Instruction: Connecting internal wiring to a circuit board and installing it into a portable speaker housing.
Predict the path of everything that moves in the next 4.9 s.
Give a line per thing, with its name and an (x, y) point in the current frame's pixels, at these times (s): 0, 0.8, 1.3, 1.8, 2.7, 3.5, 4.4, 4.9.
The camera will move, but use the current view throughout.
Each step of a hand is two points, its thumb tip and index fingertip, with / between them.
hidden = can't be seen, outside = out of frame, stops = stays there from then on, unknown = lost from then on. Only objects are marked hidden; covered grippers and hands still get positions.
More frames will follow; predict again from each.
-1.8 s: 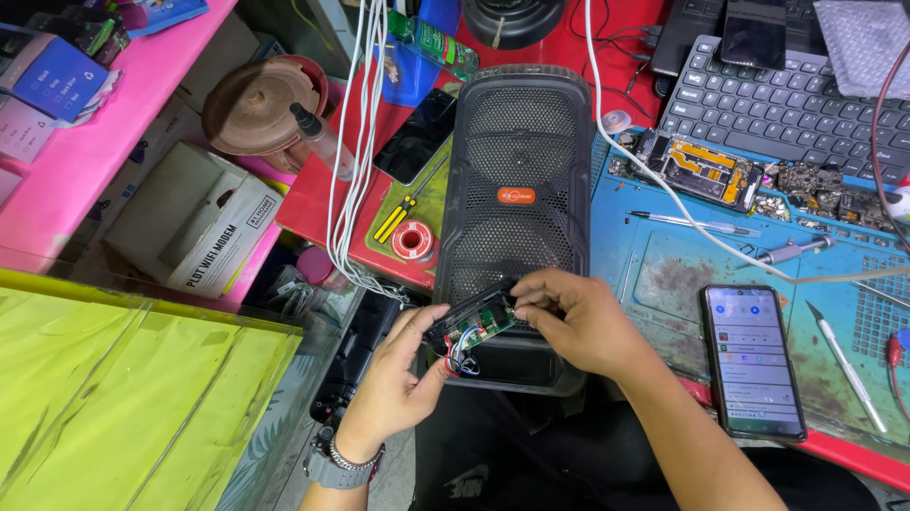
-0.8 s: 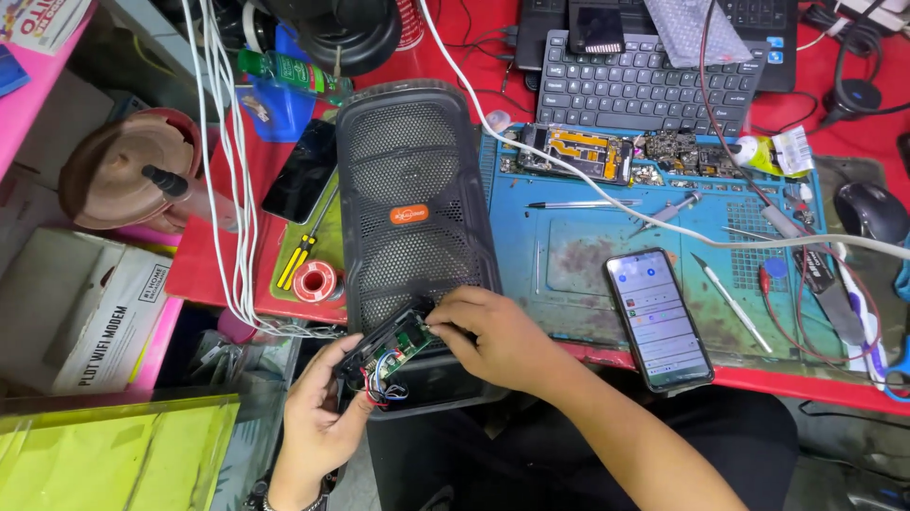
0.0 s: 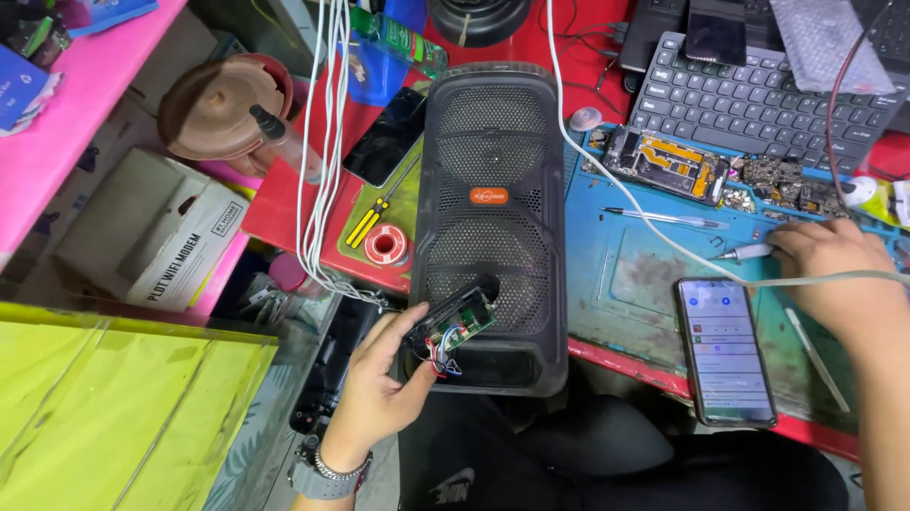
silver precision screwdriver: (754, 251) (552, 329) (550, 329) (541, 329) stops
right hand: (776, 256)/(770, 242) (564, 354)/(565, 337) (561, 354)/(563, 334) (544, 354)/(547, 332) (536, 357)/(551, 342) (535, 356)/(546, 337) (528, 355)/(547, 330) (527, 355)/(541, 336)

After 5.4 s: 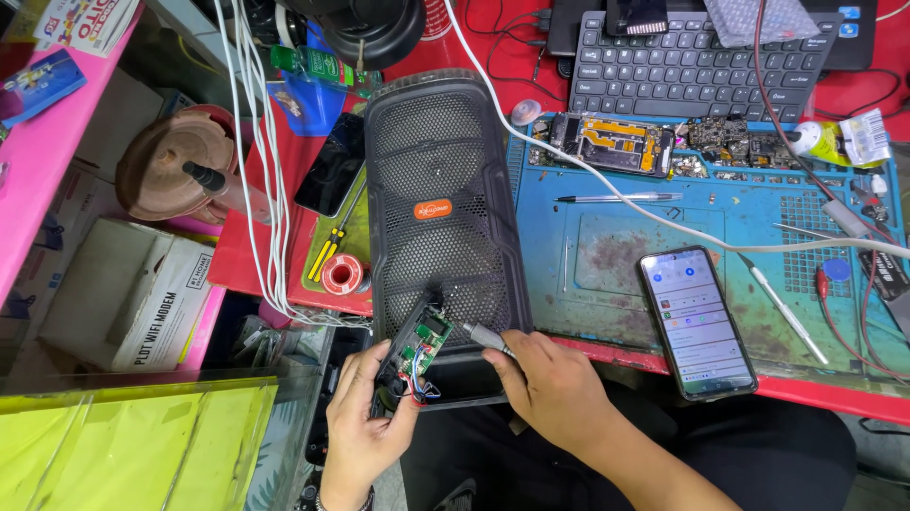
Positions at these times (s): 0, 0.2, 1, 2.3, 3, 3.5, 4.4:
black control panel with green circuit board: (415, 345) (416, 337) (383, 364) (406, 423) (426, 417) (419, 409) (413, 402)
silver precision screwdriver: (488, 338) (515, 329) (554, 175) (505, 428) (498, 422) (485, 390) (488, 420)
left hand: (413, 382)/(387, 343) (413, 377)/(383, 338) (392, 404)/(373, 382) (421, 424)/(423, 377) (441, 426)/(441, 368) (433, 415)/(433, 357) (435, 401)/(419, 348)
right hand: (490, 361)/(503, 341) (521, 350)/(527, 333) (571, 187)/(574, 179) (456, 420)/(460, 413) (457, 399)/(456, 392) (453, 391)/(453, 382) (489, 438)/(490, 406)

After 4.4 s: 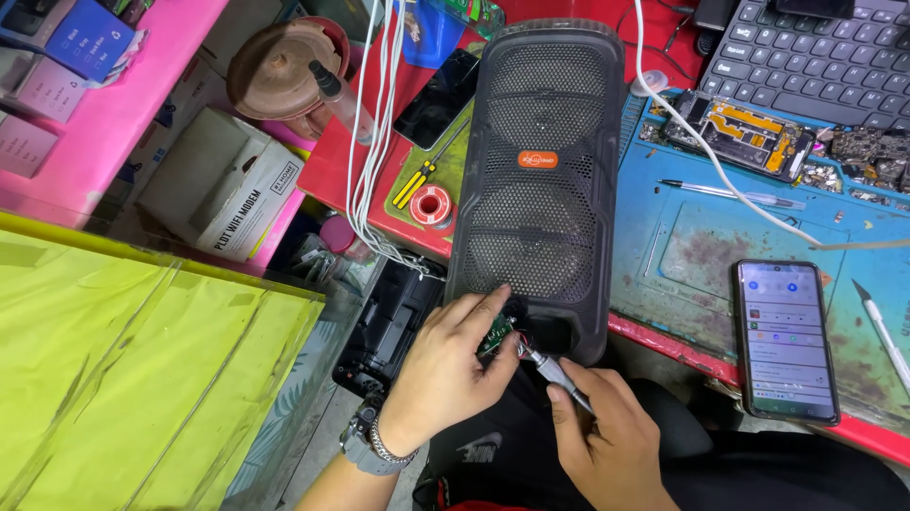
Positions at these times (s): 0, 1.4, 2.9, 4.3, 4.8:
black control panel with green circuit board: (493, 336) (507, 342) (510, 342) (514, 342) (517, 342)
left hand: (515, 340)/(510, 287) (525, 344)/(511, 296) (528, 344)/(513, 302) (532, 347)/(519, 303) (534, 347)/(521, 302)
right hand: (553, 391)/(561, 362) (556, 388)/(576, 378) (555, 387)/(566, 371) stops

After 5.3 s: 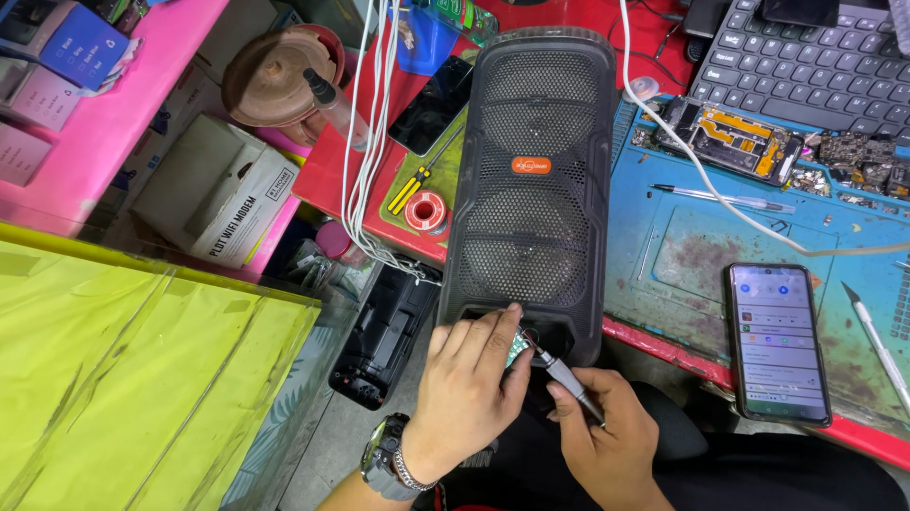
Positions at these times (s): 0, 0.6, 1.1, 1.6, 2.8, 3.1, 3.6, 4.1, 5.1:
black control panel with green circuit board: (513, 346) (516, 349) (517, 349) (517, 349) (449, 323) (483, 327) (523, 307) (543, 340) (551, 321)
silver precision screwdriver: (567, 379) (565, 385) (565, 382) (567, 383) (838, 384) outside (909, 377) stops
left hand: (531, 351)/(518, 307) (533, 354)/(522, 310) (533, 354)/(522, 310) (534, 355)/(523, 311) (470, 353)/(447, 298) (492, 348)/(501, 300) (515, 344)/(527, 351) (533, 391)/(525, 357) (474, 359)/(466, 318)
right hand: (556, 388)/(568, 376) (550, 392)/(566, 377) (559, 393)/(564, 384) (555, 392)/(564, 378) (826, 395)/(867, 388) outside (693, 361)/(707, 329) (564, 361)/(561, 298) (577, 356)/(596, 316)

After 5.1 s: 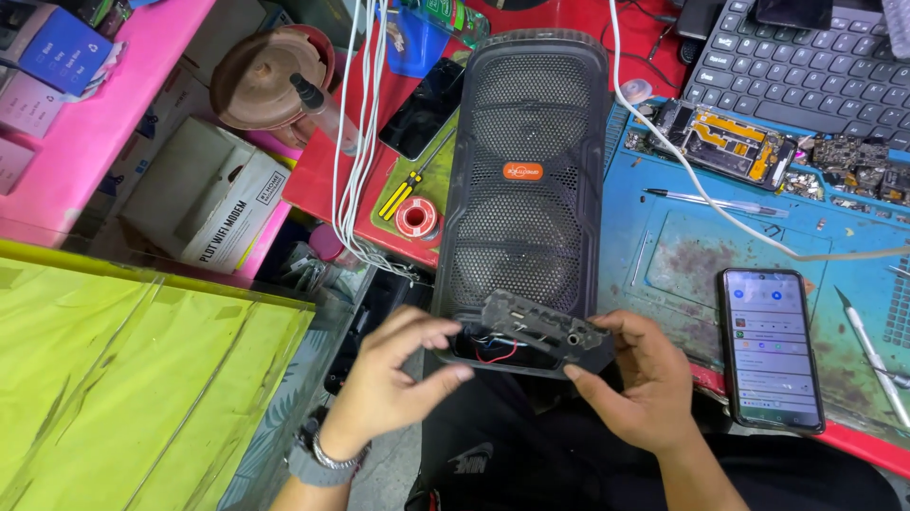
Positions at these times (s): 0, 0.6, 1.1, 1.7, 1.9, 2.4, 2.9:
black control panel with green circuit board: (546, 331) (510, 334) (514, 334) (511, 338) (513, 336) (511, 343) (503, 348)
left hand: (467, 372)/(458, 330) (474, 343)/(456, 355) (481, 347)/(485, 338) (476, 350)/(475, 343) (475, 349)/(480, 340) (460, 360)/(448, 326) (462, 368)/(462, 322)
right hand: (573, 367)/(592, 326) (534, 378)/(563, 345) (547, 372)/(563, 333) (546, 373)/(557, 330) (547, 371)/(557, 328) (555, 374)/(542, 341) (550, 377)/(535, 346)

